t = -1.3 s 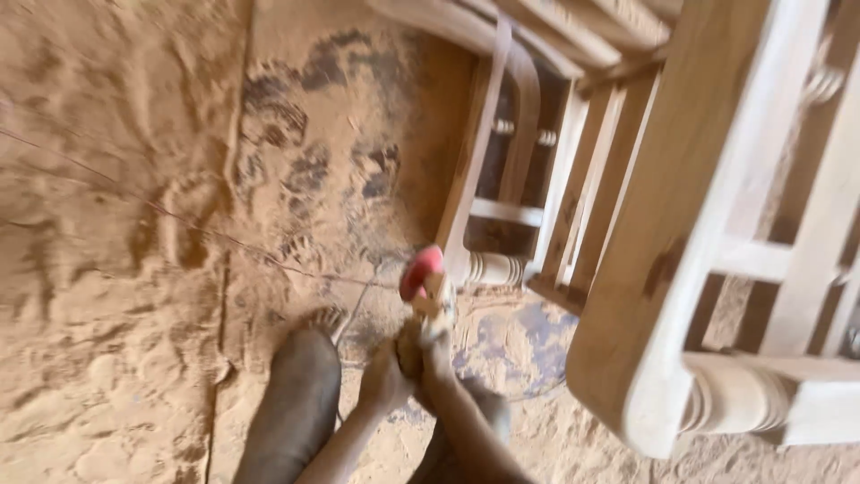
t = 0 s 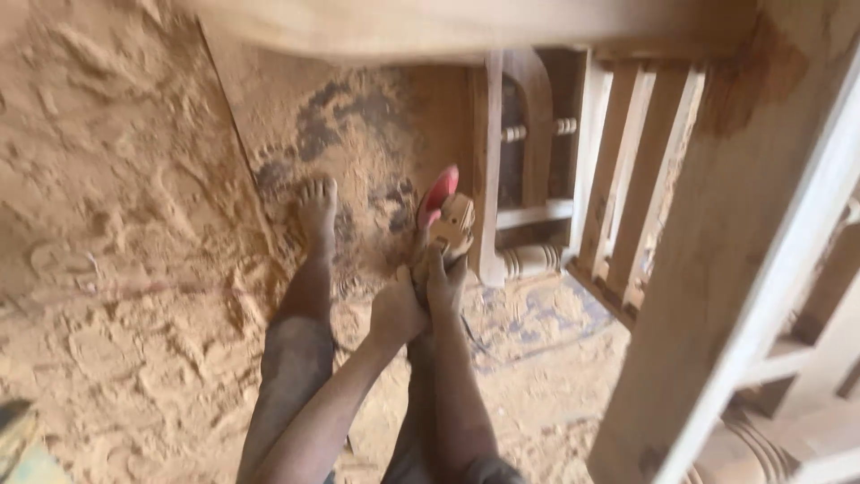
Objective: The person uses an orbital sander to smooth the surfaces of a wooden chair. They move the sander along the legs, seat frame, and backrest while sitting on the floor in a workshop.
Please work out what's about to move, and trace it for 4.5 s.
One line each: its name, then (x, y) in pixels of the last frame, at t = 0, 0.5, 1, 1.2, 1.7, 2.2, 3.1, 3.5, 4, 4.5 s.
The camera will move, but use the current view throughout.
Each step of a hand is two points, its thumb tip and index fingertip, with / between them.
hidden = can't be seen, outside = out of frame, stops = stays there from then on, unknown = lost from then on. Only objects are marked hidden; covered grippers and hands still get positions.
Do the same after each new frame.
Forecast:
power sander with red disc: (441, 242) (438, 141) (413, 75) (410, 79) (410, 83) (429, 80) (458, 175) (464, 365) outside outside
left hand: (451, 268)/(418, 247) (484, 170)/(454, 124) (464, 94)/(448, 36) (458, 105)/(447, 53) (445, 114)/(441, 83) (471, 111)/(462, 88) (486, 210)/(464, 163) (455, 430)/(441, 380) outside outside
right hand: (429, 210)/(447, 198) (398, 99)/(458, 79) (369, 44)/(422, 29) (364, 54)/(416, 38) (361, 69)/(372, 57) (389, 70)/(406, 47) (426, 141)/(447, 122) (438, 364)/(438, 345) outside outside

